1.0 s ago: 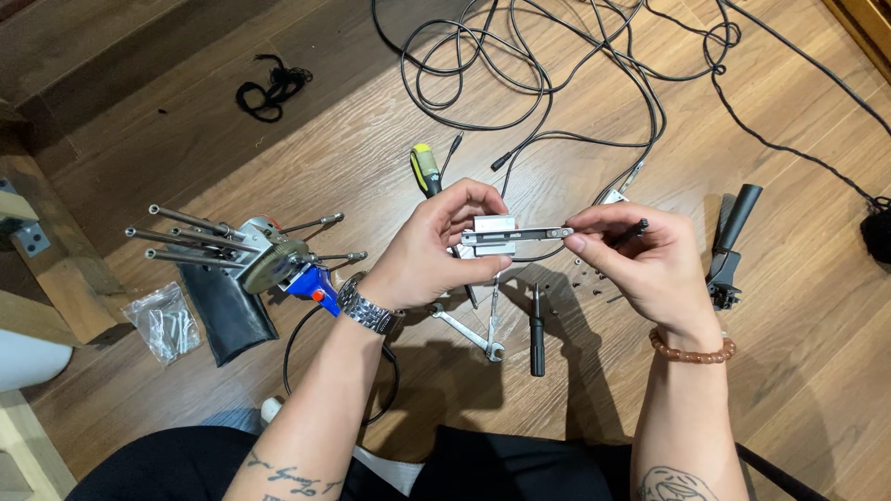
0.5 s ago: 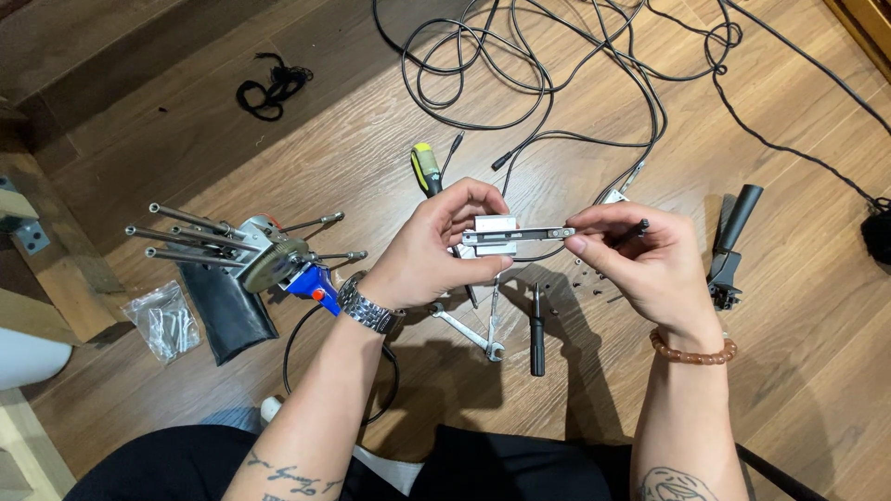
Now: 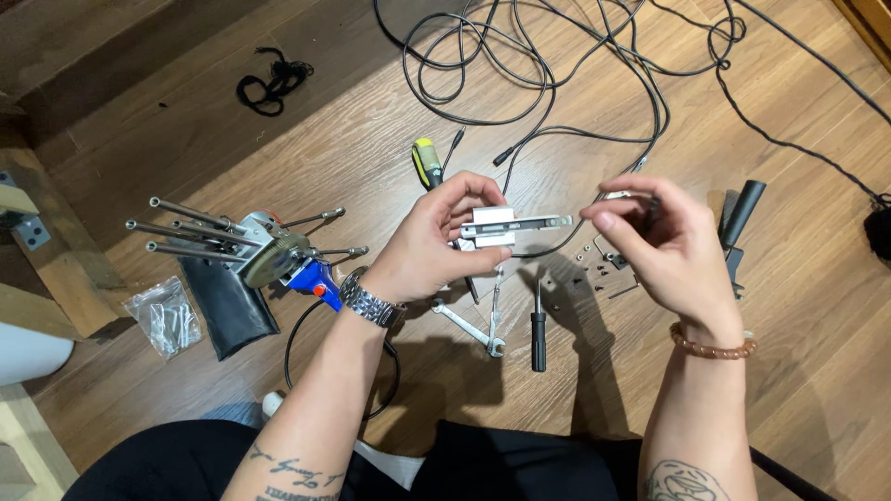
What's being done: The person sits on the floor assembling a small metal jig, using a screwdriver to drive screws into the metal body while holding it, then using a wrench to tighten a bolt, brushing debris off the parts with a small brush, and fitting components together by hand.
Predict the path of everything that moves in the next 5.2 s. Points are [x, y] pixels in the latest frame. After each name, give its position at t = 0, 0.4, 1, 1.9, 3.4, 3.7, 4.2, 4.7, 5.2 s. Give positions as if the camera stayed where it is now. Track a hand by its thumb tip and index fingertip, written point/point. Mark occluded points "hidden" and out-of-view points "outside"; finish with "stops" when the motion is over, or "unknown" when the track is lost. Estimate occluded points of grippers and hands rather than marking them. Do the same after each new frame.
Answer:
silver metal block with slotted rail: [501, 227] [497, 222] [513, 234] [512, 233] [459, 194] [458, 193] [457, 192] [406, 171] [380, 165]
small black brush: [640, 206] [607, 260] [587, 363] stops
slim silver scalpel: [494, 309] [494, 309] [494, 309] [494, 309] [491, 290] [494, 291] [505, 287] [506, 310] [504, 302]
left hand: [506, 257]/[501, 206] [498, 249]/[503, 195] [518, 266]/[524, 216] [517, 259]/[521, 208] [446, 174]/[453, 176] [445, 175]/[452, 176] [443, 174]/[450, 175] [387, 151]/[403, 153] [361, 151]/[376, 150]
right hand: [596, 219]/[601, 189] [599, 270]/[598, 262] [564, 313]/[562, 305] [531, 305]/[526, 302] [489, 303]/[496, 309] [502, 283]/[494, 286] [514, 281]/[504, 282] [505, 306]/[509, 314] [469, 339]/[472, 336]

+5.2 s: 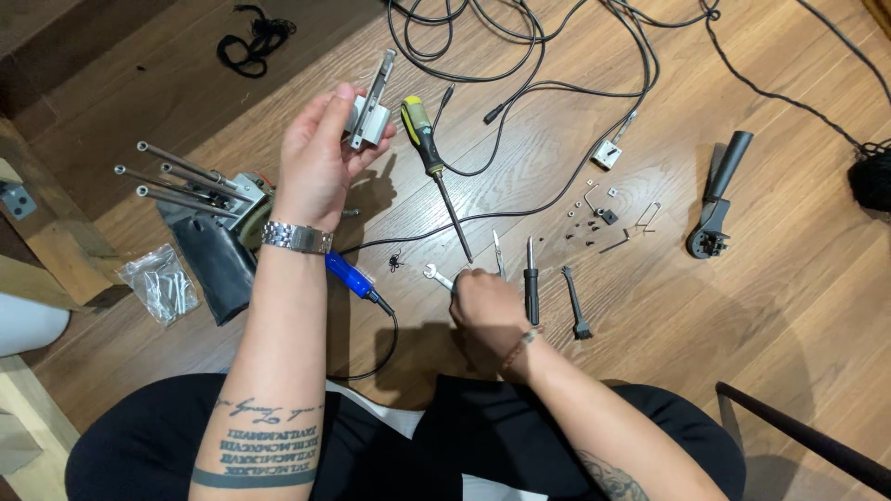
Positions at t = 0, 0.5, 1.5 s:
silver metal block with slotted rail: [370, 110] [395, 208] [461, 247]
silver open-end wrench: [445, 283] [458, 339] [477, 312]
left hand: [351, 93]/[365, 95] [374, 194]/[388, 190] [452, 248]/[453, 238]
right hand: [465, 294]/[468, 293] [457, 351]/[466, 354] [527, 265]/[522, 255]

